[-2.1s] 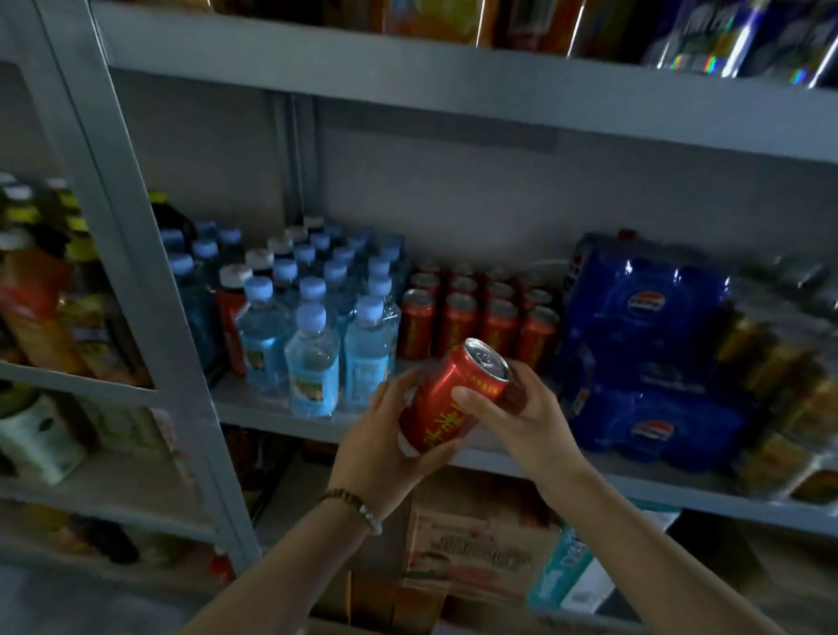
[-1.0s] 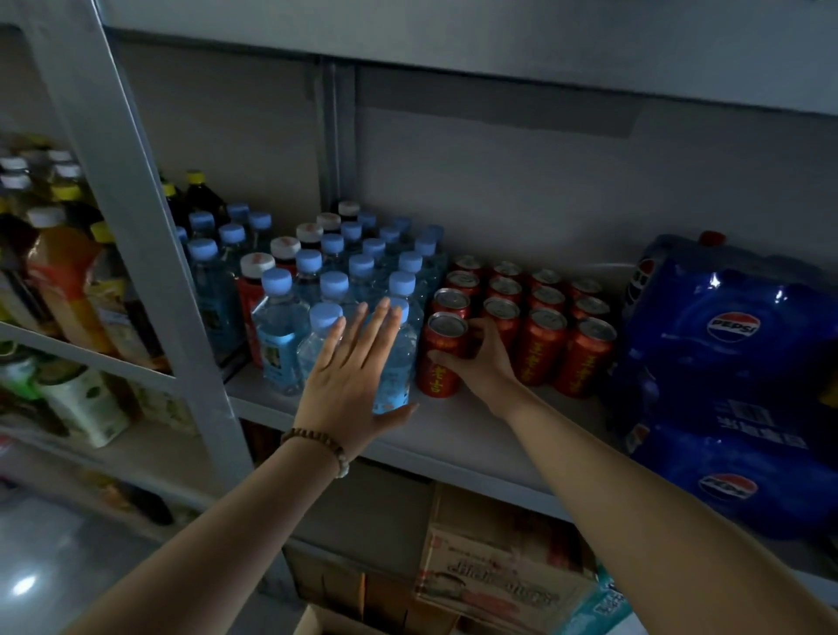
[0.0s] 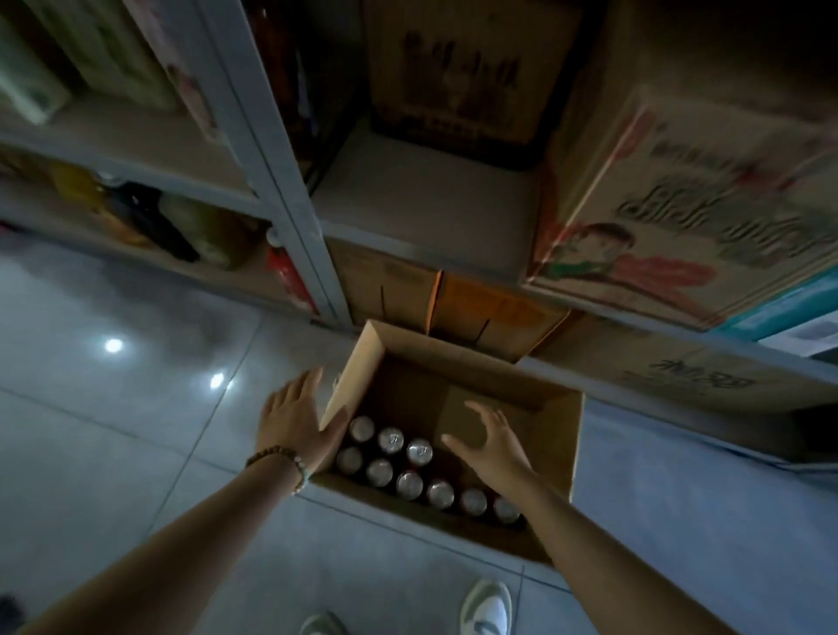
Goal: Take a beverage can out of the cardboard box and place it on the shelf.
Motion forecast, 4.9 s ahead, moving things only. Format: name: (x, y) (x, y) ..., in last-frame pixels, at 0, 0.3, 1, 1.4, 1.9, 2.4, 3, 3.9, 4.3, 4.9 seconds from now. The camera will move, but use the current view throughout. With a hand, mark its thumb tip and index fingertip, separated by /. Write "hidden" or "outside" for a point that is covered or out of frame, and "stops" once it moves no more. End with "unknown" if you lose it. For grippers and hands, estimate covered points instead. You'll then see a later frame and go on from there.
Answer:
red herbal tea can: (419, 453) (419, 453) (441, 414) outside hidden hidden hidden hidden hidden hidden
red herbal tea can: hidden (508, 475) (508, 475) (508, 475) (508, 475) (508, 475) (508, 475) (508, 475) (501, 469) (556, 366)
left hand: (346, 401)/(316, 359) (360, 408)/(328, 376) (375, 403)/(346, 370) (610, 79)/(579, 86) unknown
right hand: (442, 432)/(463, 395) (411, 448)/(430, 420) (438, 419)/(453, 391) outside unknown

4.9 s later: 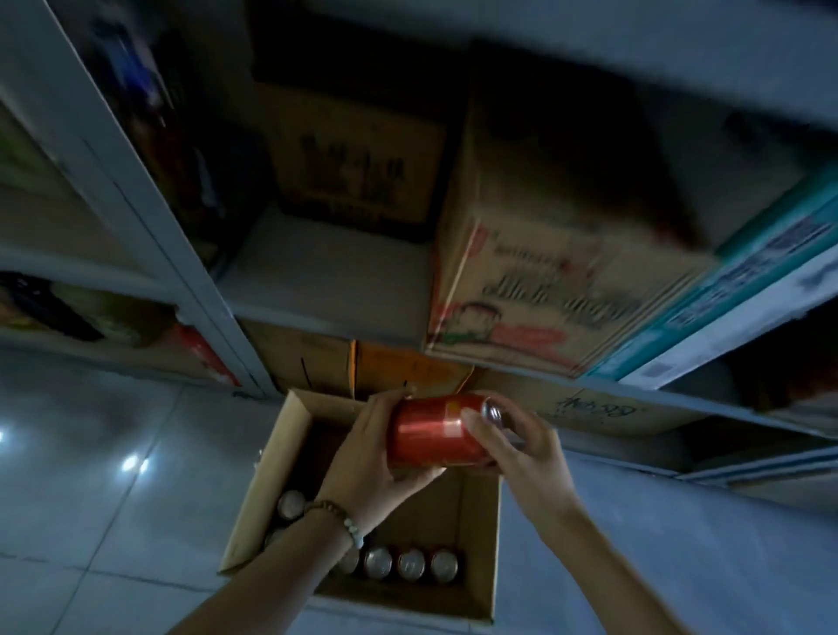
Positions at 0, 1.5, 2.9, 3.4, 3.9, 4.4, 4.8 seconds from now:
red herbal tea can: (443, 431) outside hidden hidden hidden outside outside
red herbal tea can: (321, 509) (321, 509) (321, 509) (320, 508) (338, 461) hidden hidden
left hand: (446, 470)/(421, 393) outside (238, 487)/(215, 439) (273, 492)/(251, 455) (289, 473)/(263, 432) (820, 114)/outside unknown
right hand: (467, 424)/(465, 398) outside (340, 502)/(365, 447) (310, 518)/(323, 484) (329, 462)/(352, 433) unknown

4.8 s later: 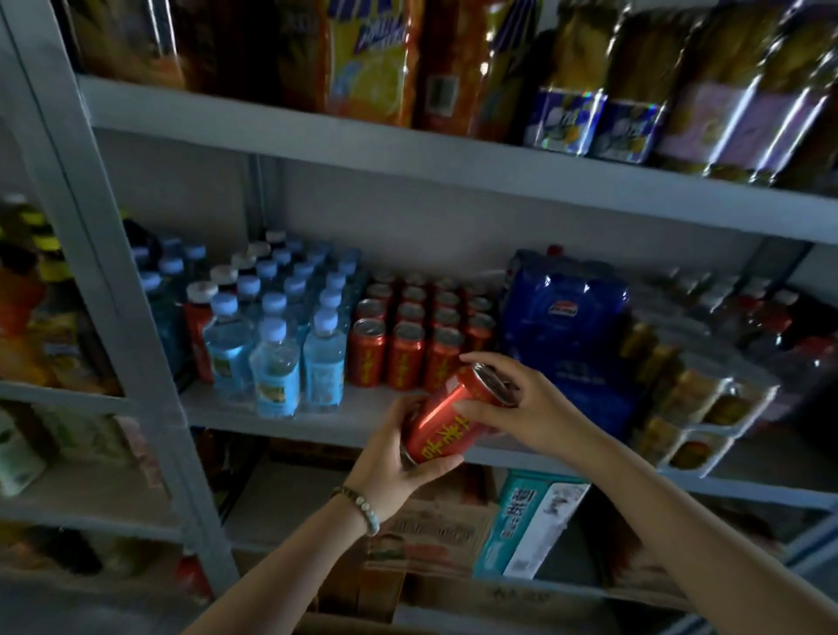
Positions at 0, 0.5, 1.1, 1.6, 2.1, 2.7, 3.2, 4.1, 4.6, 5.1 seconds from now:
red herbal tea can: (457, 414) (495, 361) (481, 364) stops
red herbal tea can: outside outside outside outside outside outside outside (327, 463) (369, 372) (361, 376)
left hand: (465, 460)/(437, 398) (424, 414)/(401, 385) (421, 422)/(406, 402) (422, 423)/(407, 400) (259, 579)/(254, 536) outside outside (318, 489)/(322, 471) (295, 406)/(302, 390) (307, 409)/(310, 394)
right hand: (455, 406)/(456, 354) (484, 361)/(491, 328) (474, 366)/(478, 330) (478, 348)/(489, 320) (366, 566)/(381, 520) outside outside (307, 468)/(348, 438) (354, 376)/(384, 349) (344, 378)/(379, 353)

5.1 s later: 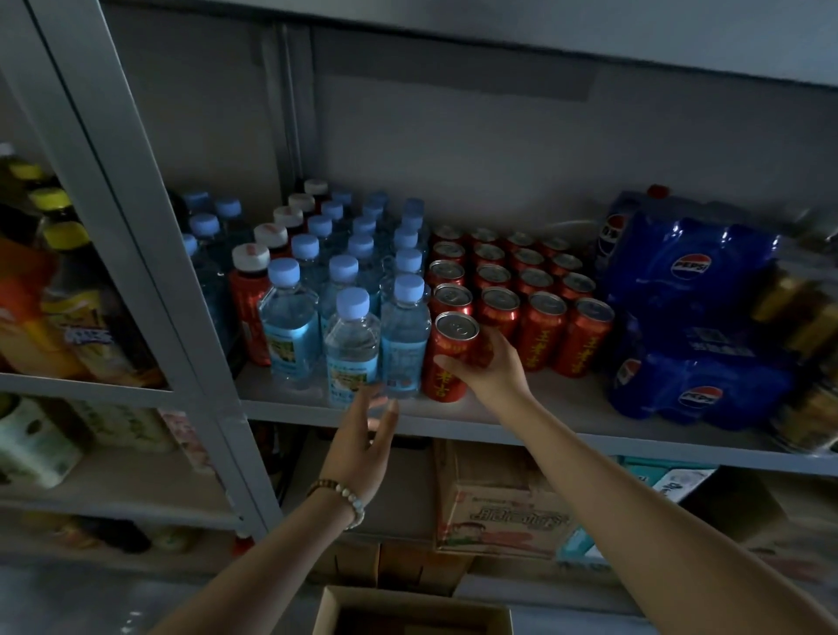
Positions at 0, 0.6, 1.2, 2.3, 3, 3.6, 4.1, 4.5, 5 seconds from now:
red herbal tea can: outside outside outside outside (407, 614) (465, 548) (515, 385) (502, 369) (496, 380)
left hand: (398, 402)/(395, 382) (365, 511)/(364, 483) outside outside/(323, 623) outside/(411, 591) (470, 581)/(458, 514) (444, 432)/(446, 389) (446, 435)/(448, 391) (443, 466)/(447, 418)
right hand: (433, 360)/(465, 327) (441, 547)/(464, 501) outside outside (426, 609)/(423, 569) (460, 571)/(472, 501) (505, 394)/(528, 349) (490, 392)/(507, 349) (485, 410)/(532, 361)

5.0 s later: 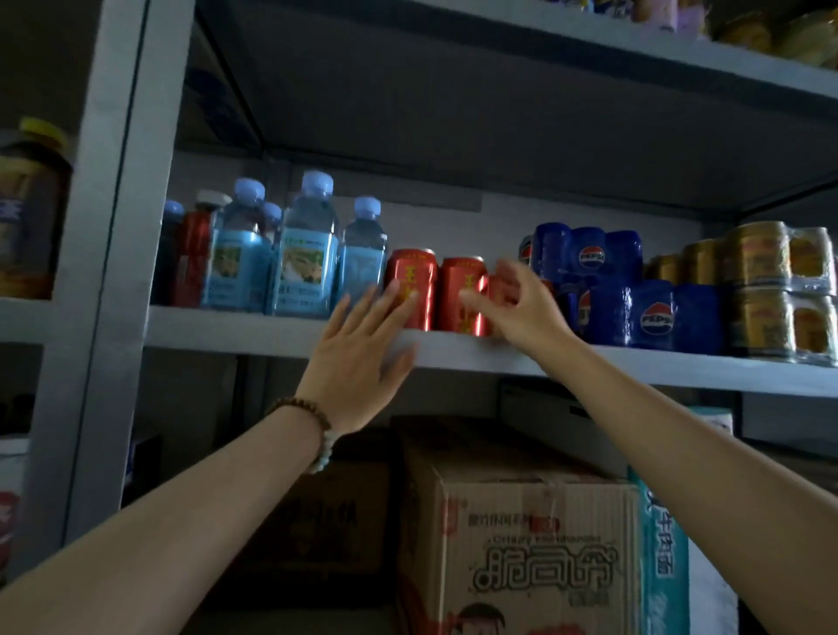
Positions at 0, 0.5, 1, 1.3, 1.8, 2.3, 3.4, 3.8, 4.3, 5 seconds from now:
red herbal tea can: hidden hidden hidden hidden outside outside (568, 287) (515, 292) (512, 300) hidden
left hand: (420, 342)/(417, 287) outside outside unknown
right hand: (457, 296)/(491, 262) outside unknown

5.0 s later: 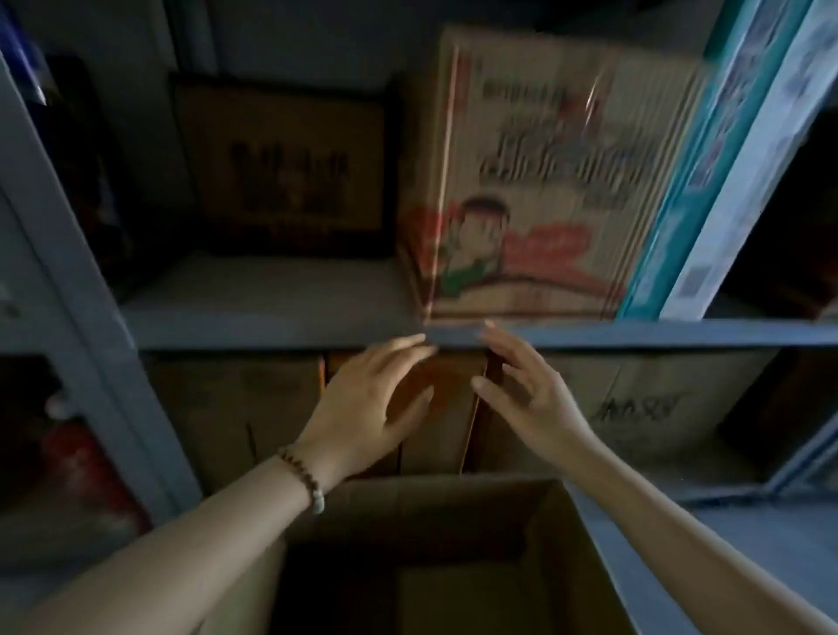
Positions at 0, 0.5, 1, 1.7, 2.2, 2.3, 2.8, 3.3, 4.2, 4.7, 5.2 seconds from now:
red herbal tea can: outside outside outside (401, 464) outside hidden outside outside outside outside hidden
left hand: (438, 389)/(439, 345) outside outside (393, 397)/(402, 412) outside unknown
right hand: (469, 381)/(472, 332) outside outside (394, 464)/(407, 393) outside unknown

